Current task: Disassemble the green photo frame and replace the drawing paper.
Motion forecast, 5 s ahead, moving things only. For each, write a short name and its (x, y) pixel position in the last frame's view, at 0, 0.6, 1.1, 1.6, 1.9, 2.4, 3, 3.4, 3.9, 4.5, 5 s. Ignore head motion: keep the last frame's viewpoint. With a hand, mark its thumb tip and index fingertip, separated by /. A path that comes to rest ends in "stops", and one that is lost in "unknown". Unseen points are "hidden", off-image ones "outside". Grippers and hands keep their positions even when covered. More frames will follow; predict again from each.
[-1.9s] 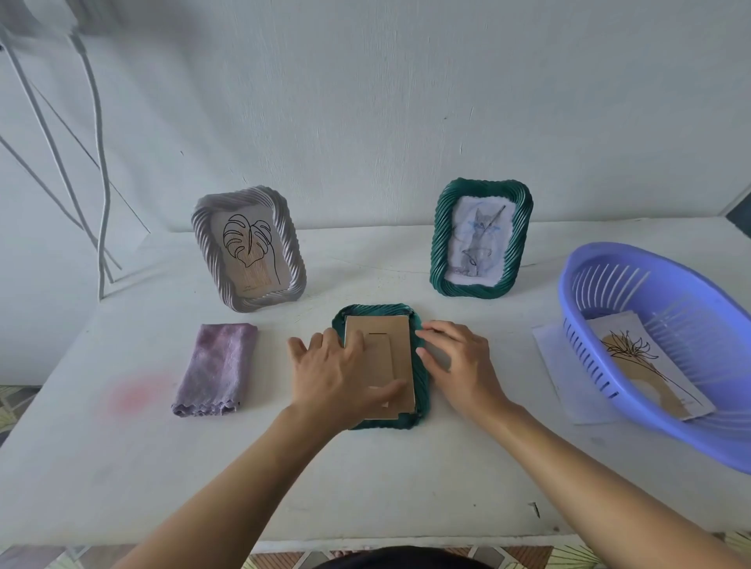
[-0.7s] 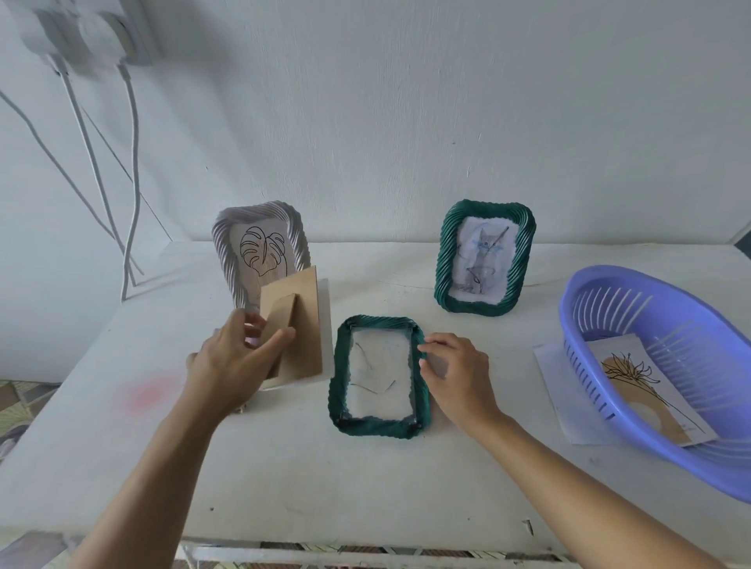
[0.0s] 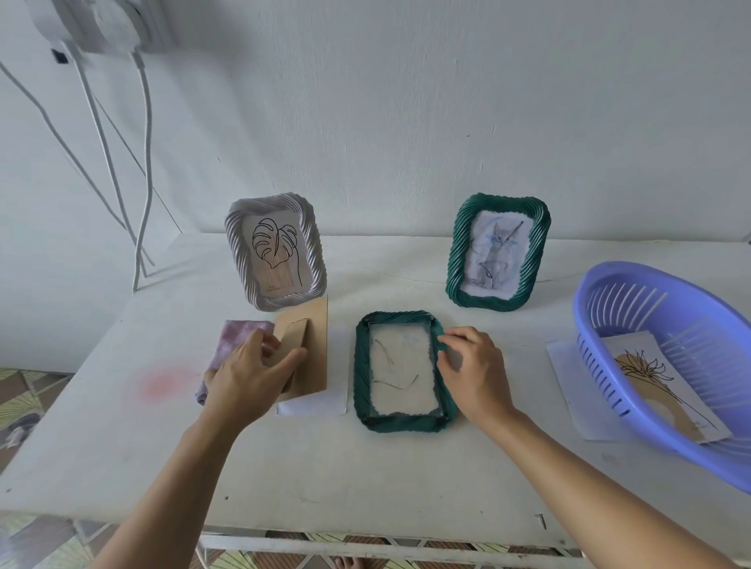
brown cardboard backing with stand: (300, 350) (276, 342) (278, 336) (288, 346) (302, 355) (319, 365) (329, 365) (321, 368) stops
white drawing paper: (329, 378) (329, 378) (329, 378) (342, 332) (382, 333) (400, 351) (424, 362) (423, 364) (430, 338) (495, 356) (578, 363)
purple plastic basket: (678, 371) (678, 371) (678, 371) (678, 371) (678, 371) (678, 371) (678, 371) (678, 371) (678, 371) (678, 371) (710, 367)
left hand: (300, 345)/(280, 350) (275, 342)/(257, 341) (274, 337)/(257, 332) (286, 346)/(263, 342) (306, 355)/(280, 342) (327, 358)/(310, 357) (338, 351)/(324, 337) (328, 354)/(313, 336) (406, 319)/(399, 290) (474, 344)/(480, 308) (549, 350)/(547, 315)
right hand: (442, 355)/(439, 341) (346, 332)/(348, 318) (333, 338)/(348, 326) (359, 307)/(364, 304) (408, 307)/(414, 298) (424, 323)/(429, 312) (450, 332)/(448, 322) (447, 335)/(446, 323) (460, 310)/(460, 297) (565, 353)/(569, 324) (642, 342)/(629, 312)

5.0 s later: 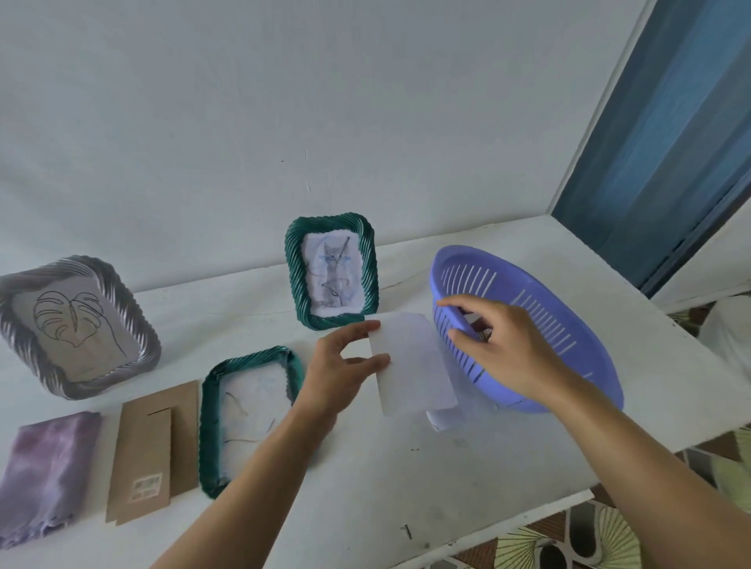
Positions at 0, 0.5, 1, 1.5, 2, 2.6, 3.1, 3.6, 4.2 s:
white drawing paper: (412, 364) (439, 375) (443, 391) (435, 392) stops
flower line-art print: (496, 356) (496, 356) (496, 356) (496, 356) (490, 367) (491, 365) (501, 331) (414, 319) (279, 391)
purple plastic basket: (528, 331) (526, 329) (510, 345) (506, 349) stops
left hand: (387, 358)/(381, 324) (421, 380)/(412, 345) (415, 366)/(416, 348) (423, 324)/(422, 301) (430, 326)/(426, 301) (433, 326)/(429, 306) (445, 325)/(428, 292) (381, 304)/(362, 276) (309, 387)/(312, 360)
right hand: (454, 331)/(439, 307) (455, 327)/(442, 301) (427, 359)/(417, 328) (489, 329)/(483, 315) (483, 344)/(474, 318) (487, 348)/(482, 322) (510, 287)/(504, 284) (439, 269)/(445, 257) (304, 313)/(289, 336)

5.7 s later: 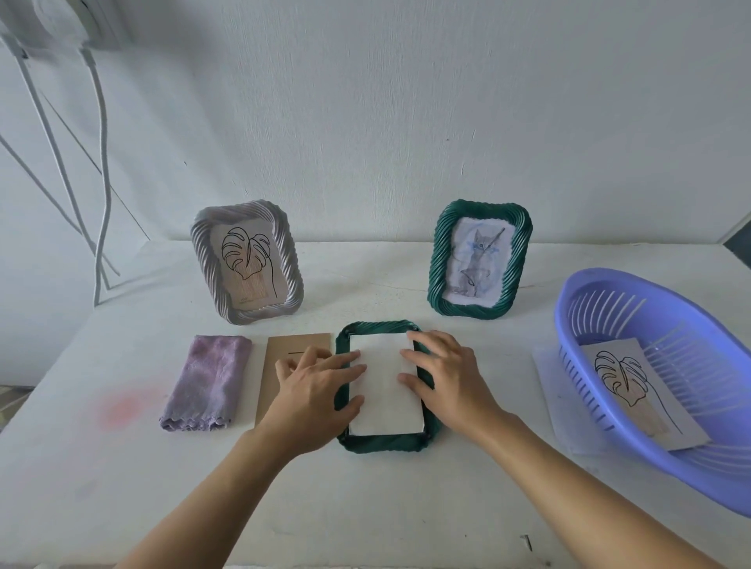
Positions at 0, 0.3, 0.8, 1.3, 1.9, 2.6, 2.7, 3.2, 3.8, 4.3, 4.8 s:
brown cardboard backing with stand: (291, 380) (291, 380) (291, 380) (291, 380) (291, 380) (291, 380) (291, 380) (296, 384) (320, 358) (337, 376) (343, 380)
left hand: (366, 392)/(368, 363) (368, 393)/(366, 362) (371, 394)/(367, 360) (370, 391)/(367, 356) (369, 390)/(365, 355) (301, 356)/(294, 345) (289, 361)/(280, 360) (306, 377)/(296, 361) (314, 356)/(324, 328) (338, 374)/(346, 360) (372, 388)/(349, 352)
right hand: (399, 376)/(402, 357) (398, 378)/(400, 351) (398, 381)/(403, 354) (397, 399)/(403, 353) (405, 410)/(403, 354) stops

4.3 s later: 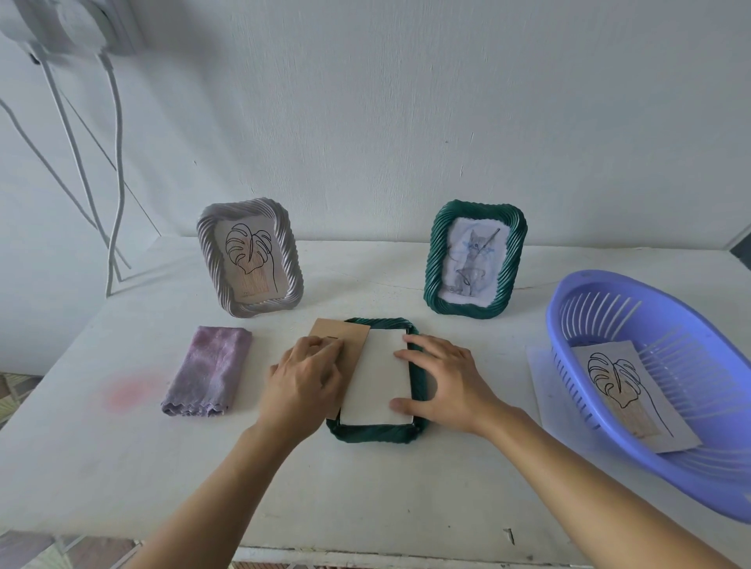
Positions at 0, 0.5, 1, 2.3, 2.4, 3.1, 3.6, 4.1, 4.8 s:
brown cardboard backing with stand: (332, 368) (337, 372) (372, 380) (382, 375) (383, 374) (382, 377) (377, 378) stops
flower line-art print: (378, 377) (383, 376) (401, 379) (400, 422) (400, 422) hidden hidden hidden hidden
left hand: (332, 366)/(341, 353) (363, 380)/(344, 346) (399, 381)/(378, 349) (414, 370)/(383, 355) (413, 370)/(383, 354) (409, 365)/(384, 358) (349, 387)/(362, 354) (349, 392)/(358, 382) (345, 425)/(356, 376)
right hand: (392, 401)/(396, 350) (392, 401)/(396, 348) (392, 401)/(401, 344) (408, 402)/(406, 363) (409, 402)/(409, 363) (412, 396)/(408, 366) (401, 396)/(405, 366) (400, 396)/(397, 380) (406, 431)/(397, 378)

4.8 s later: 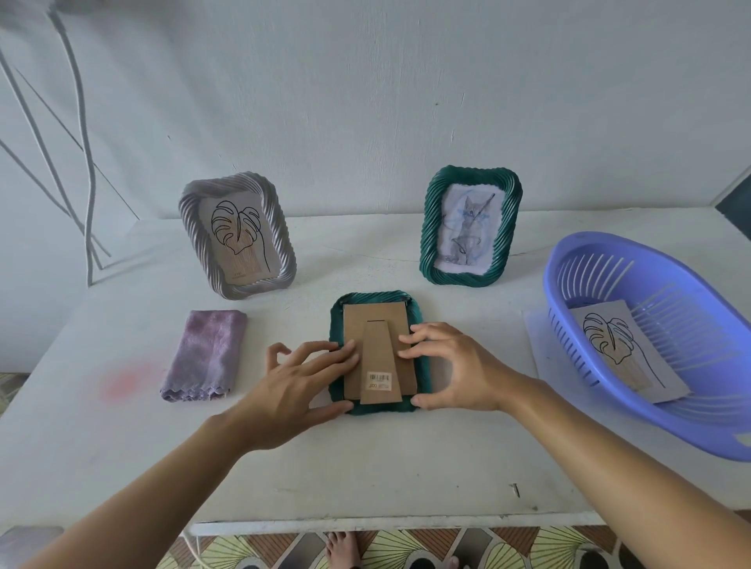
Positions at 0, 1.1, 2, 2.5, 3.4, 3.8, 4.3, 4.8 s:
left hand: (350, 398)/(357, 350) (348, 384)/(358, 355) (355, 332)/(349, 329) (355, 329)/(345, 291) (355, 314)/(345, 298) stops
right hand: (410, 400)/(398, 350) (405, 384)/(401, 353) (398, 348)/(399, 344) (393, 343)/(396, 294) (394, 331)/(400, 291) (394, 316)/(399, 293) stops

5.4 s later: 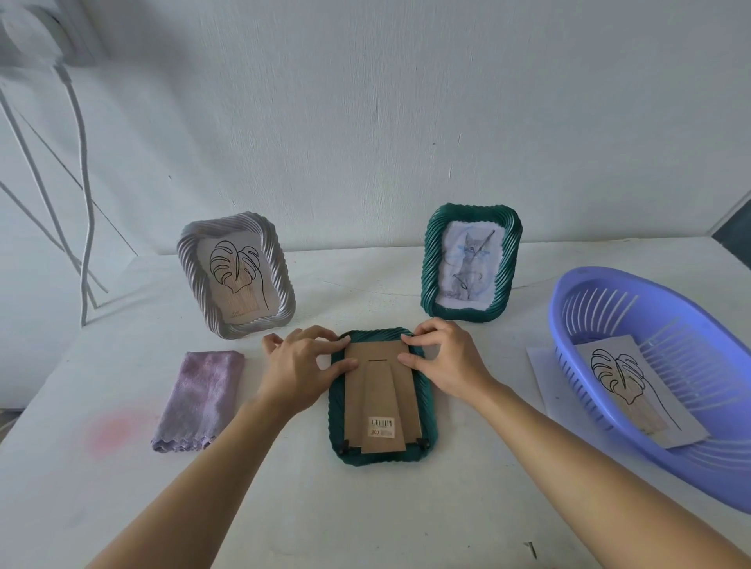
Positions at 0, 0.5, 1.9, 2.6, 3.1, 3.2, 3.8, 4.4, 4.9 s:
green woven photo frame: (381, 395) (381, 396) (381, 396) (382, 395) (382, 392) (382, 390) (376, 381) (363, 397) (367, 400)
flower line-art print: hidden hidden hidden hidden hidden hidden (385, 383) (363, 395) (367, 398)
left hand: (356, 354)/(349, 337) (360, 353)/(350, 328) (354, 355)/(351, 337) (338, 367)/(334, 348) (374, 403)/(353, 372) (370, 399)/(357, 366) (389, 363)/(370, 310) (328, 398)/(326, 358) (333, 404)/(334, 367)
right hand: (398, 357)/(401, 337) (397, 356)/(401, 337) (398, 357)/(399, 337) (425, 356)/(433, 341) (419, 368)/(420, 356) (419, 368)/(419, 349) (391, 347)/(379, 321) (404, 371)/(402, 359) (406, 379)/(404, 364)

